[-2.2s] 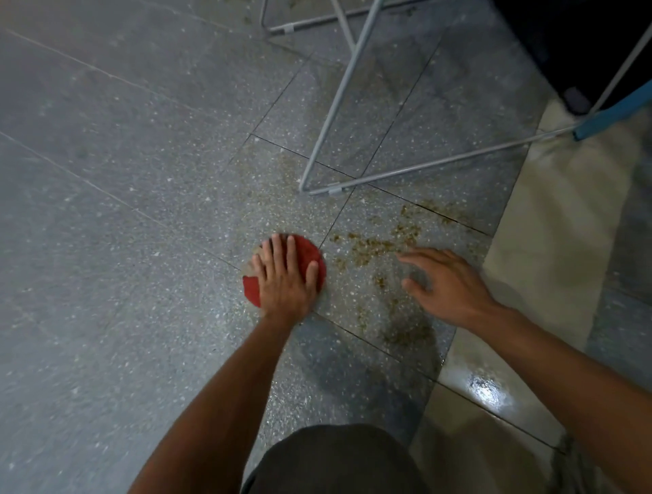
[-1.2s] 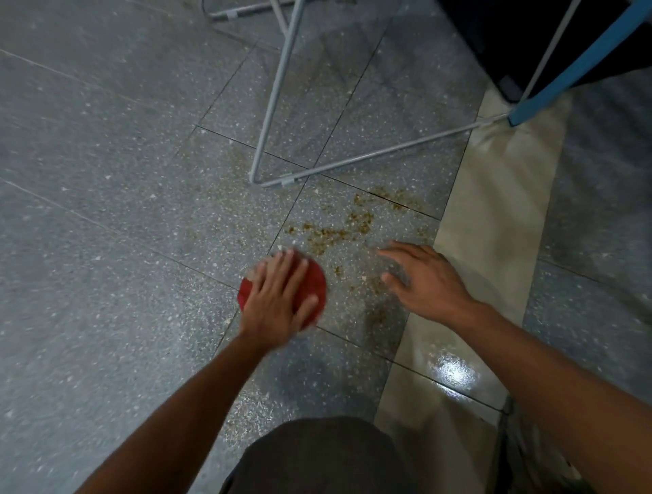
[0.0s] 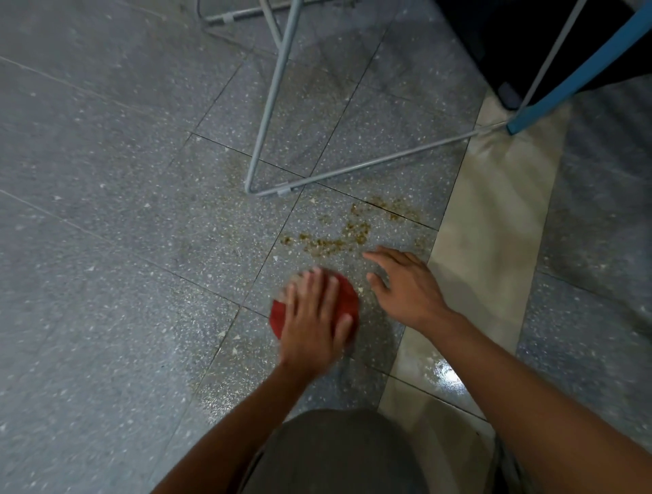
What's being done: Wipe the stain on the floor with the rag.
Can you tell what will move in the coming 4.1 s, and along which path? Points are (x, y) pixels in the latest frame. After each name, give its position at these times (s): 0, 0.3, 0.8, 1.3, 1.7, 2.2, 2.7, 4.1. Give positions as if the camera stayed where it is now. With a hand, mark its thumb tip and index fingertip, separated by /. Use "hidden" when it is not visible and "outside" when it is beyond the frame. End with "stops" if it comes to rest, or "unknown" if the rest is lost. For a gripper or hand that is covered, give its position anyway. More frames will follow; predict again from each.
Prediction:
round red rag: (315, 307) (250, 309) (264, 299) (350, 380) (419, 324) (446, 342) (469, 323) (454, 246)
left hand: (347, 313)/(330, 278) (278, 320)/(272, 282) (288, 311)/(289, 275) (370, 409)/(381, 368) (446, 350)/(451, 310) (468, 372)/(482, 333) (498, 356)/(511, 324) (354, 251)/(351, 254)
right hand: (374, 274)/(368, 252) (378, 266)/(372, 244) (381, 263)/(373, 241) (460, 263)/(453, 242) (503, 302)/(500, 280) (538, 300)/(532, 277) (509, 298)/(509, 275) (423, 251)/(441, 227)

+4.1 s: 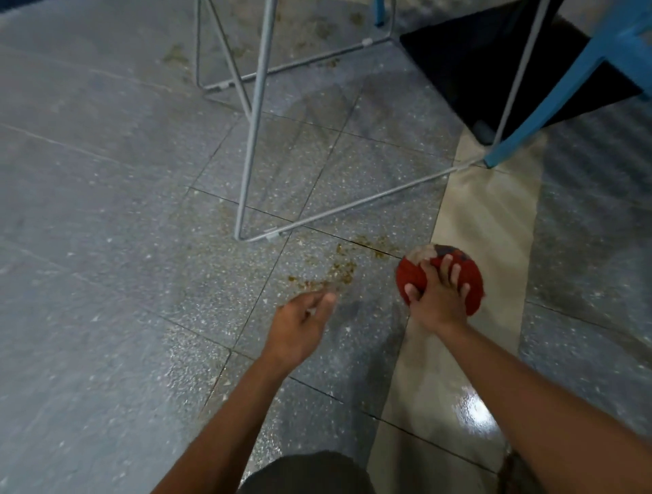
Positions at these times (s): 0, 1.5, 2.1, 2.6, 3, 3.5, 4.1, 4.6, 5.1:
round red rag: (439, 280) (413, 305) (332, 359) (271, 290) (295, 343) (311, 355) (320, 289) (341, 389) (383, 237)
left hand: (331, 294)/(333, 295) (280, 326)/(294, 330) (314, 358)/(316, 331) (291, 306)/(282, 279) (301, 366)/(313, 334) (315, 376)/(327, 343) (331, 309)/(335, 280) (340, 413)/(355, 384) (409, 235)/(387, 219)
right hand: (409, 287)/(426, 261) (400, 332)/(386, 289) (326, 362)/(310, 350) (381, 304)/(369, 294) (378, 313)/(368, 307) (408, 304)/(399, 289) (431, 303)/(421, 288) (479, 318)/(474, 302) (488, 306)/(482, 286)

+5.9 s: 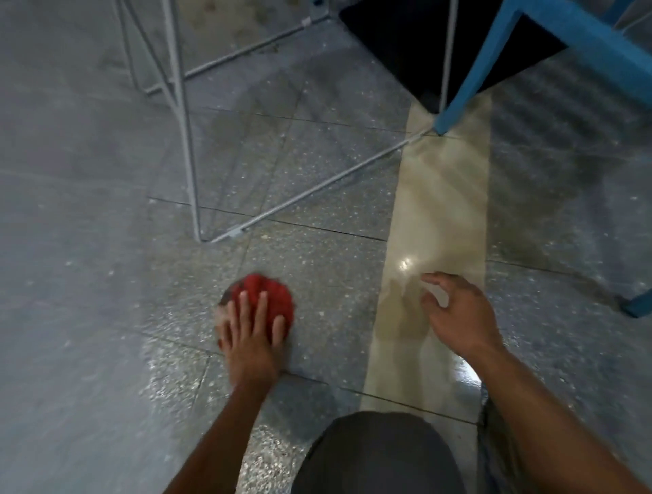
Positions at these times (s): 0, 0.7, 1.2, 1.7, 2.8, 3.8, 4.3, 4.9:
round red rag: (256, 310) (286, 279) (359, 329) (330, 438) hidden hidden hidden hidden
left hand: (279, 320)/(264, 294) (309, 287)/(294, 263) (375, 350)/(375, 319) (348, 454)/(342, 415) unknown
right hand: (426, 297)/(420, 278) (439, 291)/(433, 274) (349, 289)/(341, 272) (300, 269)/(291, 257) unknown

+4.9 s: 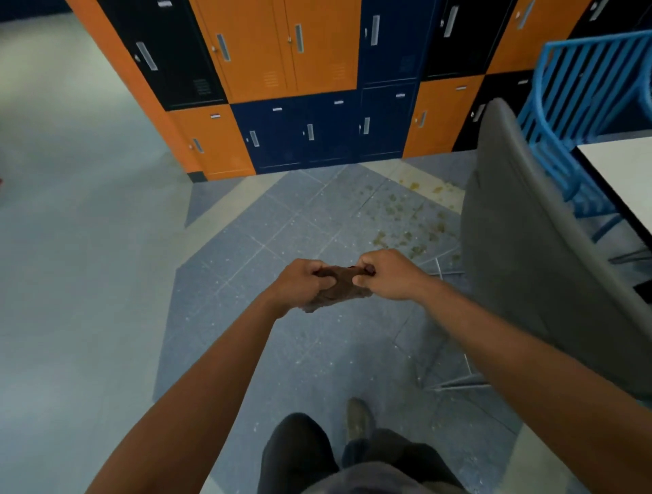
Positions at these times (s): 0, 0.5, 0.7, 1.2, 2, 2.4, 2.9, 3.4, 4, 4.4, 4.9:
round red rag: (339, 285) (332, 191) (332, 161) (355, 120) (368, 120) (373, 151) (366, 184) (368, 182) (378, 182) (365, 210) (368, 217)
left hand: (330, 281)/(334, 282) (325, 187)/(329, 190) (327, 157)/(329, 160) (348, 121)/(352, 121) (362, 120)/(364, 122) (368, 151)/(371, 152) (368, 188)/(373, 184) (370, 188)/(378, 183) (380, 188)/(387, 184) (359, 214)/(369, 217) (361, 220)/(372, 223)
right hand: (355, 279)/(357, 278) (345, 188)/(347, 188) (343, 161)/(345, 160) (362, 121)/(365, 121) (371, 122)/(373, 121) (375, 153)/(375, 153) (376, 186)/(378, 186) (387, 192)/(388, 193) (394, 199)/(396, 200) (399, 205)/(401, 206) (399, 213)/(402, 214)

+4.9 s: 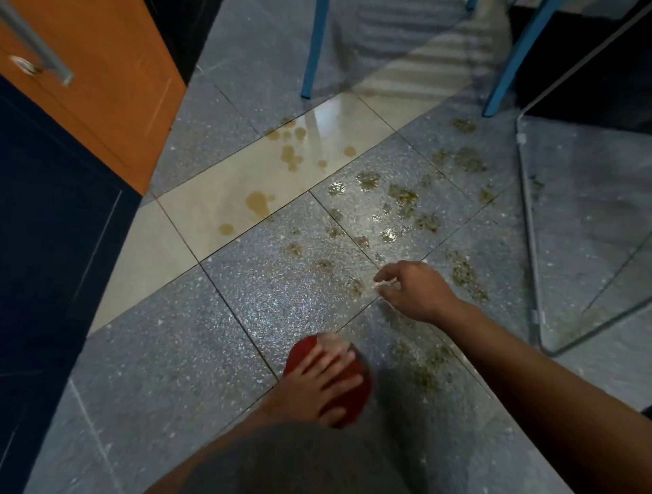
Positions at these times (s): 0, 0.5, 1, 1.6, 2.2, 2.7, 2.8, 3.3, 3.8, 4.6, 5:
round red rag: (328, 379) (325, 298) (320, 288) (221, 254) (262, 257) (271, 223) (287, 274) (299, 259) (275, 213) (284, 326) (332, 350)
left hand: (341, 409)/(356, 374) (353, 312)/(353, 281) (348, 299)/(347, 269) (251, 247)/(232, 225) (287, 265)/(282, 235) (298, 228)/(289, 202) (308, 291)/(314, 260) (322, 274)/(324, 241) (302, 220)/(296, 193) (283, 355)/(309, 325) (349, 354)/(353, 336)
right hand: (380, 287)/(376, 279) (352, 292)/(348, 285) (347, 290)/(345, 285) (320, 267)/(317, 258) (347, 257)/(345, 250) (364, 271)/(364, 263) (369, 272)/(368, 264) (387, 288)/(386, 280) (373, 290)/(373, 281) (373, 284)/(372, 276) (447, 318)/(448, 310)

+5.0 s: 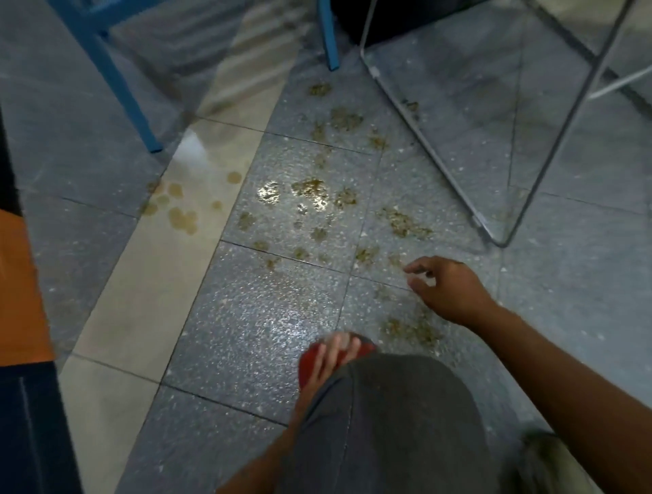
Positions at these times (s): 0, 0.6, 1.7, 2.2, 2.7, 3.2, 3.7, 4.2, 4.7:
round red rag: (337, 367) (397, 347) (411, 315) (383, 322) (393, 308) (407, 223) (408, 222) (415, 224) (392, 263)
left hand: (353, 361)/(348, 339) (409, 375)/(417, 339) (385, 319)/(381, 283) (343, 313)/(329, 279) (367, 298)/(355, 260) (339, 296)/(325, 266) (342, 289)/(325, 261) (347, 288)/(328, 258) (346, 283)/(324, 256)
right hand: (410, 280)/(407, 271) (468, 335)/(464, 321) (399, 338)/(397, 313) (377, 346)/(371, 318) (387, 331)/(383, 307) (394, 235)/(393, 209) (383, 230)/(392, 209) (392, 237)/(402, 209) (376, 283)/(377, 252)

